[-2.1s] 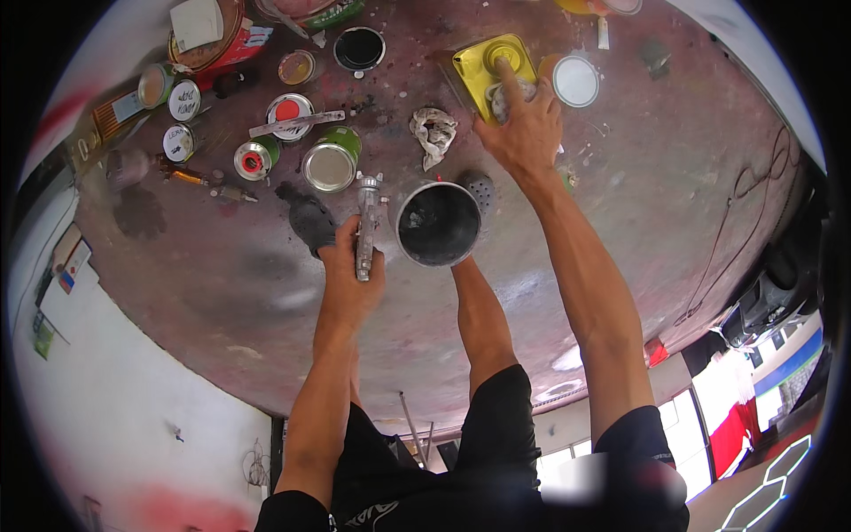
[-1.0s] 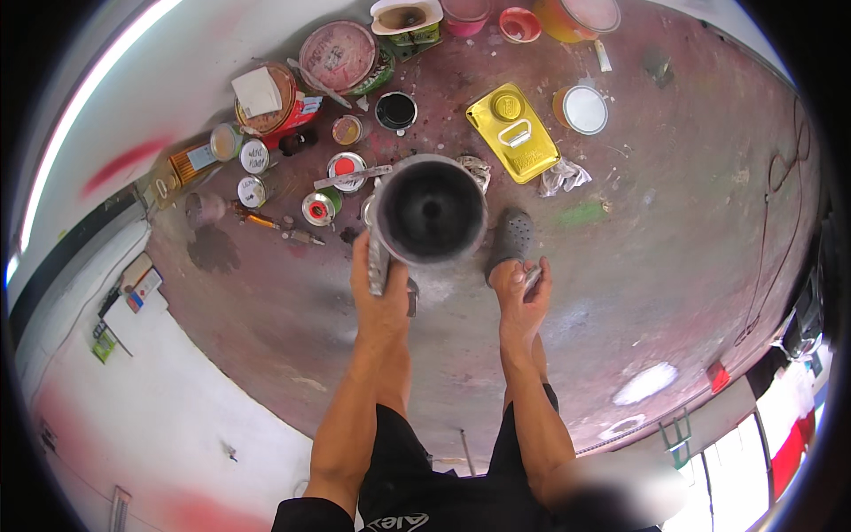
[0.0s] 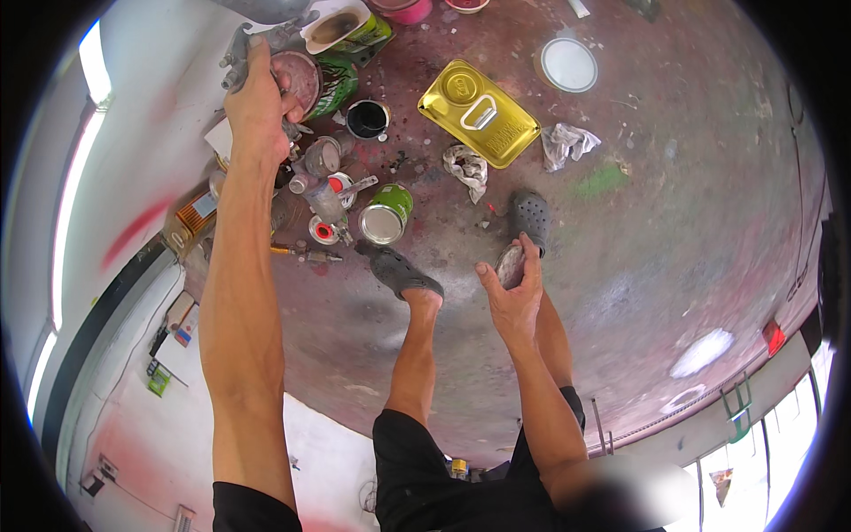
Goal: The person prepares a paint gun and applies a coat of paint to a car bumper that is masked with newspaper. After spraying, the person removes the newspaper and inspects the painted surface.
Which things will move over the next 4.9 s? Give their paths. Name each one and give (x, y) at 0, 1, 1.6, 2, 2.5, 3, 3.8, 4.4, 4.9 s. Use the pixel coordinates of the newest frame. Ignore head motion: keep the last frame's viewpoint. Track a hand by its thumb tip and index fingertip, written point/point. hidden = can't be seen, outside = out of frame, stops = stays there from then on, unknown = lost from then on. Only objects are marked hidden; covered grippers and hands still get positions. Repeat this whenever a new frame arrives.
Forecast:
metal paint spray gun with cup: (239, 60) (241, 63) (239, 70) (235, 73) (251, 56) (299, 308) hidden hidden hidden
round paint-stained cup lid: (512, 265) (512, 261) (510, 262) (510, 264) (511, 262) (716, 514) hidden hidden hidden
left hand: (262, 40)/(279, 69) (266, 45)/(281, 75) (265, 52)/(280, 82) (262, 53)/(277, 84) (271, 49)/(287, 67) (387, 299)/(379, 269) unknown
right hand: (479, 267)/(525, 235) (479, 264)/(524, 233) (479, 264)/(522, 234) (477, 266)/(522, 236) (477, 262)/(524, 234) outside/(764, 471) unknown

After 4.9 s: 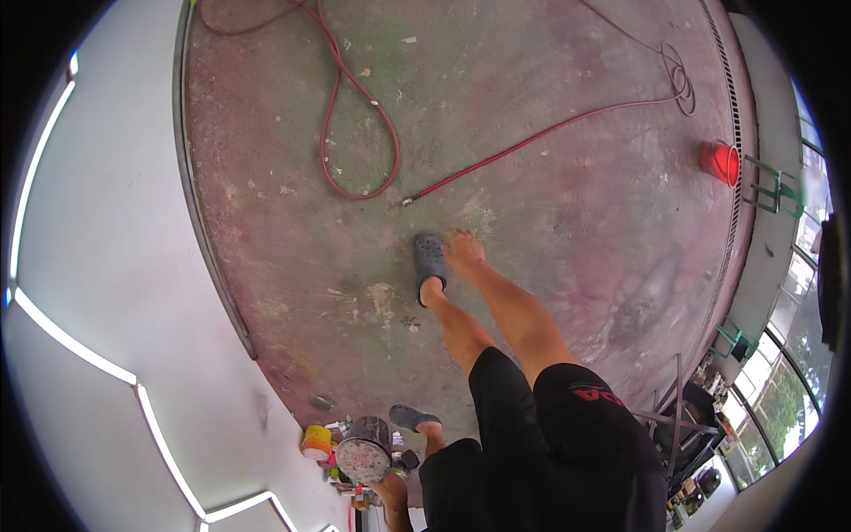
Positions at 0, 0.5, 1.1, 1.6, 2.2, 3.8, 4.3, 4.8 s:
metal paint spray gun with cup: (368, 479) (371, 420) hidden hidden hidden hidden hidden hidden
round paint-stained cup lid: (362, 460) (336, 411) hidden hidden hidden hidden hidden hidden
red air hose: (519, 144) (548, 190) hidden hidden hidden hidden hidden hidden
left hand: (380, 459)/(372, 450) (375, 401)/(388, 404) unknown
right hand: (446, 247)/(451, 233) (439, 217)/(441, 206) unknown

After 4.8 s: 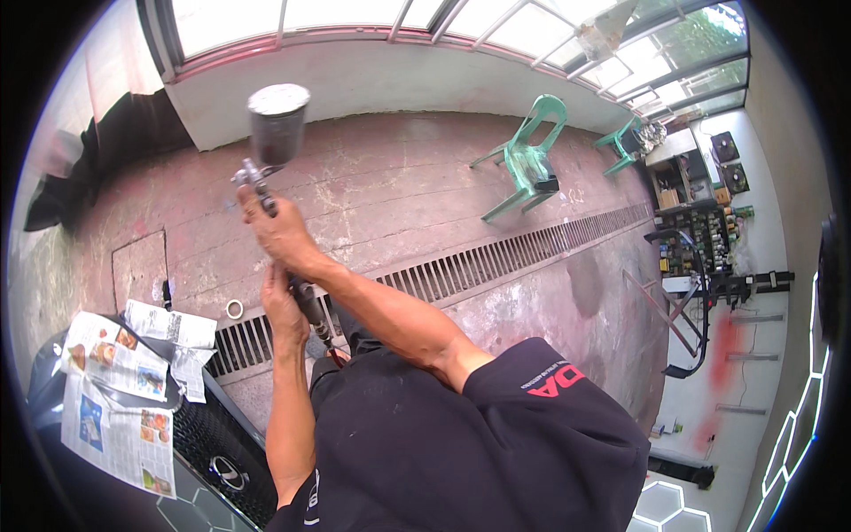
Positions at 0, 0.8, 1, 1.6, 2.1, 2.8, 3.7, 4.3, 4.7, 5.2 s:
metal paint spray gun with cup: (259, 186) (155, 77) (180, 84) (228, 89) (184, 122) (155, 146) (142, 165) (124, 221) (108, 263) (103, 324)
round paint-stained cup lid: (278, 98) (170, 20) (192, 35) (231, 45) (179, 86) (141, 119) (129, 137) (101, 197) (77, 244) (70, 316)
red air hose: (338, 359) (421, 216) (443, 181) (201, 387) (241, 420) (164, 281) (186, 323) (200, 363) (178, 376) (141, 382)
left hand: (277, 263)/(288, 254) (177, 129)/(185, 127) (198, 130)/(207, 130) (243, 125)/(250, 125) (209, 234)/(217, 234) (170, 170)/(178, 163) (201, 240)/(203, 248) (164, 241)/(162, 246) (245, 302)/(247, 320) (260, 307)/(266, 327)
right hand: (241, 193)/(251, 224) (159, 64)/(163, 85) (183, 73)/(185, 94) (217, 85)/(223, 103) (174, 122)/(186, 135) (143, 150)/(153, 159) (135, 168)/(146, 173) (119, 224)/(132, 223) (105, 271)/(121, 264) (103, 335)/(117, 324)

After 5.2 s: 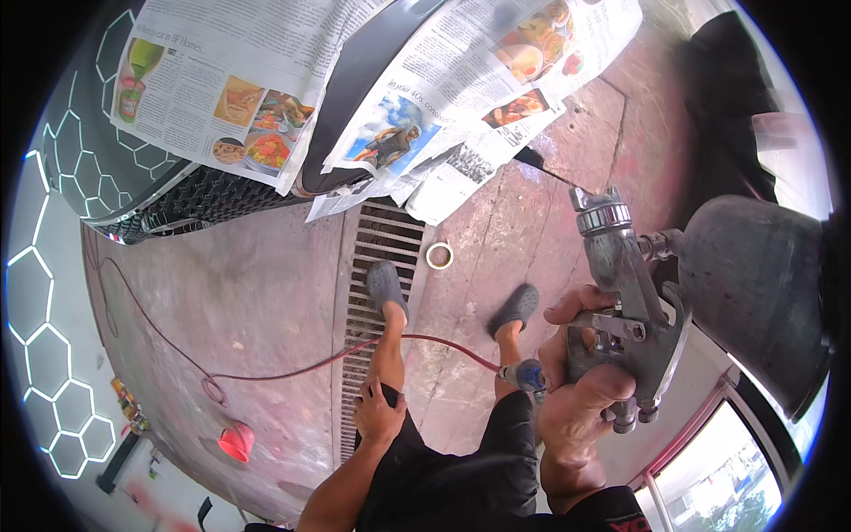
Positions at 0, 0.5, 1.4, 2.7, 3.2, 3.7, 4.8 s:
metal paint spray gun with cup: (638, 319) (560, 174) (548, 126) (505, 125) (519, 109) (503, 152) (501, 169)
round paint-stained cup lid: (818, 326) (743, 85) (709, 32) (665, 12) (675, 27) (684, 41) (661, 52)
red air hose: (319, 364) (320, 312) (309, 290) (301, 290) (304, 283) (304, 288) (305, 304)
left hand: (400, 397)/(372, 380) (393, 391)/(377, 379) (394, 382)/(378, 371) (421, 349)/(405, 323) (393, 393)/(369, 372) stops
right hand: (618, 386)/(581, 282) (512, 209)/(515, 171) (531, 159)/(504, 126) (496, 145)/(475, 118) (509, 139)/(491, 108) (467, 188)/(477, 153) (460, 213)/(482, 175)

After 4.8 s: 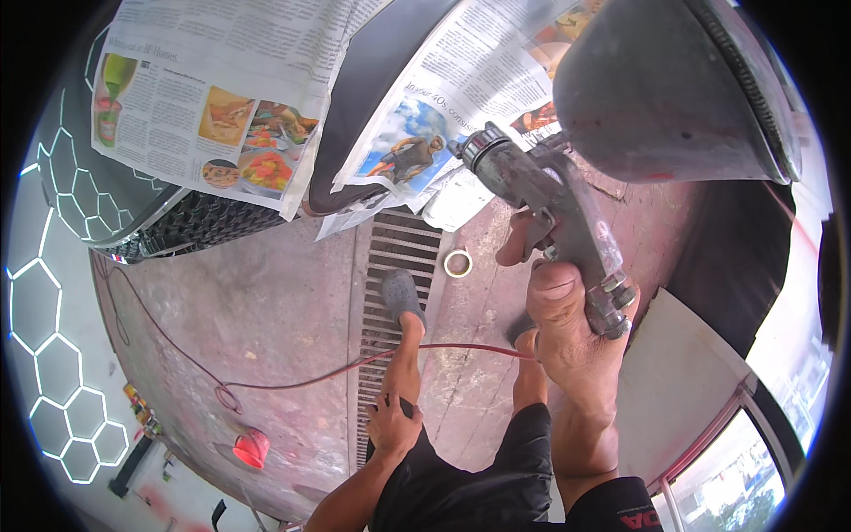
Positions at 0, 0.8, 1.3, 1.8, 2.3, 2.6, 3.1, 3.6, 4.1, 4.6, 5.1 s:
metal paint spray gun with cup: (561, 206) (645, 133) (635, 138) (555, 218) (579, 191) (655, 153) (651, 146) (589, 193) (567, 213) (686, 321) (697, 375)
round paint-stained cup lid: (755, 86) hidden hidden (736, 90) (752, 78) (760, 80) (772, 83) hidden (734, 92) (789, 329) (758, 365)
red air hose: (326, 376) (310, 388) (316, 387) (319, 388) (327, 387) (330, 389) (319, 396) (306, 398) (318, 401) (372, 434) (399, 440)
right hand: (516, 267)/(533, 207) (603, 173)/(571, 165) (582, 172)/(563, 160) (513, 277)/(523, 224) (548, 240)/(535, 208) (617, 189)/(585, 162) (623, 194)/(581, 146) (534, 253)/(538, 209) (536, 267)/(534, 227) (690, 348)/(665, 302) (698, 385)/(676, 368)

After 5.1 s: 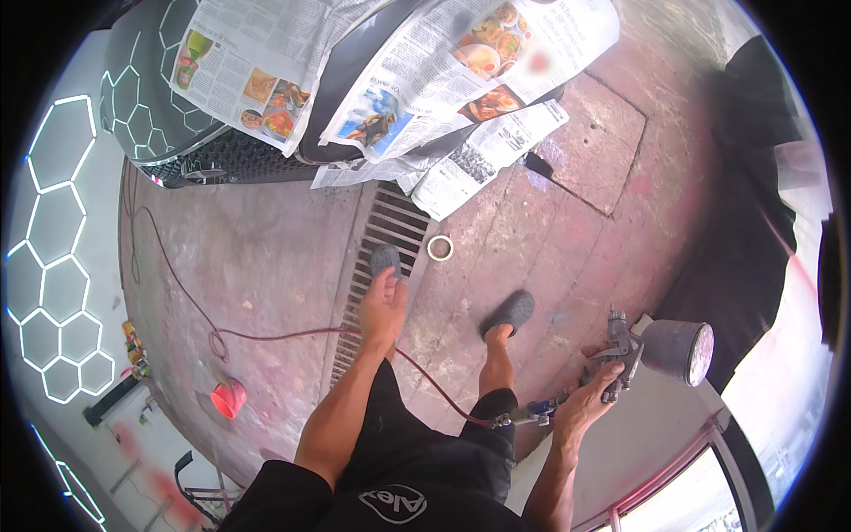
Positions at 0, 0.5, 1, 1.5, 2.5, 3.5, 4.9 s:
metal paint spray gun with cup: (622, 352) (460, 131) (582, 302) (613, 359) (618, 343) (622, 345) (643, 349)
round paint-stained cup lid: (701, 355) (597, 16) (680, 307) (684, 365) (686, 343) (687, 344) (703, 358)
red air hose: (319, 331) (273, 292) (281, 304) (291, 316) (414, 329) (340, 309) (453, 355)
newspaper sheet with food and blue-sky photos: (452, 73) (452, 73) (452, 73) (454, 74) (449, 78) (489, 63) (556, 13)
left hand: (401, 288)/(389, 275) (377, 363)/(358, 347) (346, 185)/(337, 175) (337, 133)/(329, 125) (341, 129)/(332, 131) (473, 131)/(467, 129) outside
right hand: (620, 360)/(602, 345) (432, 156)/(431, 158) (581, 316)/(564, 293) (619, 368)/(600, 355) (627, 350)/(605, 340) (630, 353)/(609, 340) (649, 357)/(625, 341)

